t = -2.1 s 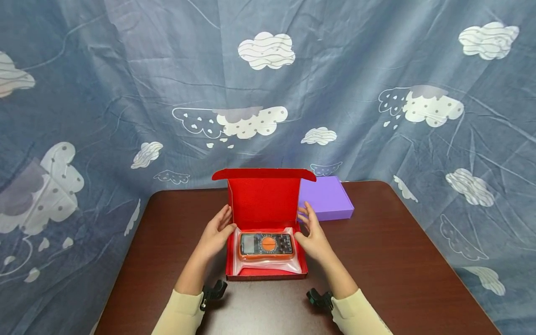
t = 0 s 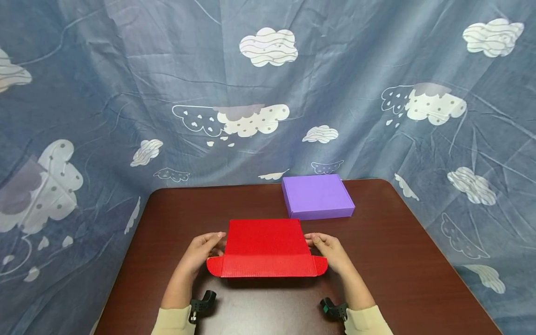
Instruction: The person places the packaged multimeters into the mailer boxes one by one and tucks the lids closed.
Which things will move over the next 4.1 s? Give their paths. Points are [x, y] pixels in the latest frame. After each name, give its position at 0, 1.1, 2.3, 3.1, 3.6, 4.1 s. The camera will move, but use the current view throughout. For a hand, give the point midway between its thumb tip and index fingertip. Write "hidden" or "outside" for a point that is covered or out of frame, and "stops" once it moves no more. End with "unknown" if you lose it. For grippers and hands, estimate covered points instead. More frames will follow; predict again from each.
left hand: [234, 238] [238, 248] [238, 263] [235, 281] [232, 282] [238, 282]
right hand: [319, 239] [314, 249] [319, 263] [318, 278] stops

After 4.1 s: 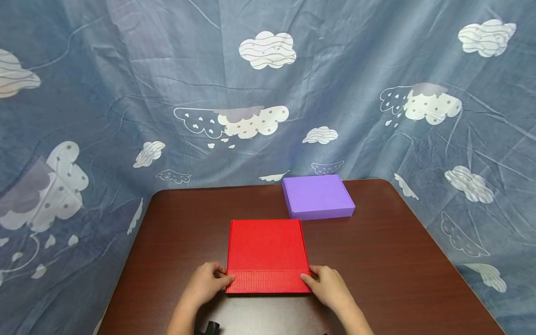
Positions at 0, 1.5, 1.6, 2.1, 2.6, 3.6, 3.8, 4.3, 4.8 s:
red cardboard mailer box: [267, 253] [268, 253] [268, 253] [268, 252] [267, 252] [267, 250] [267, 250] [262, 248] [258, 241]
left hand: [240, 281] [240, 278] [240, 276] [244, 274] [244, 274] [244, 269] [244, 269] [240, 268] [237, 262]
right hand: [315, 274] [318, 277] [318, 276] [314, 273] [313, 273] [317, 270] [317, 270] [313, 264] [308, 257]

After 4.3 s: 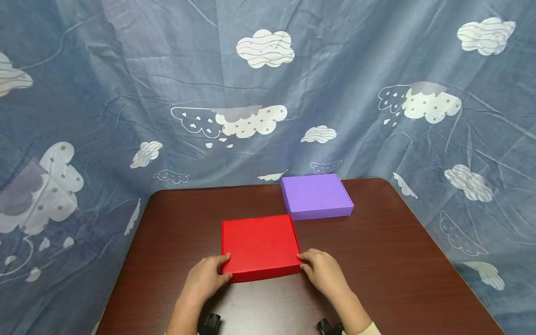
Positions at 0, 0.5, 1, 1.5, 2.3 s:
red cardboard mailer box: [260, 248] [257, 241] [254, 229] [252, 217] [255, 200]
left hand: [239, 269] [235, 262] [234, 248] [235, 232] [239, 212]
right hand: [311, 264] [307, 257] [301, 244] [298, 229] [297, 212]

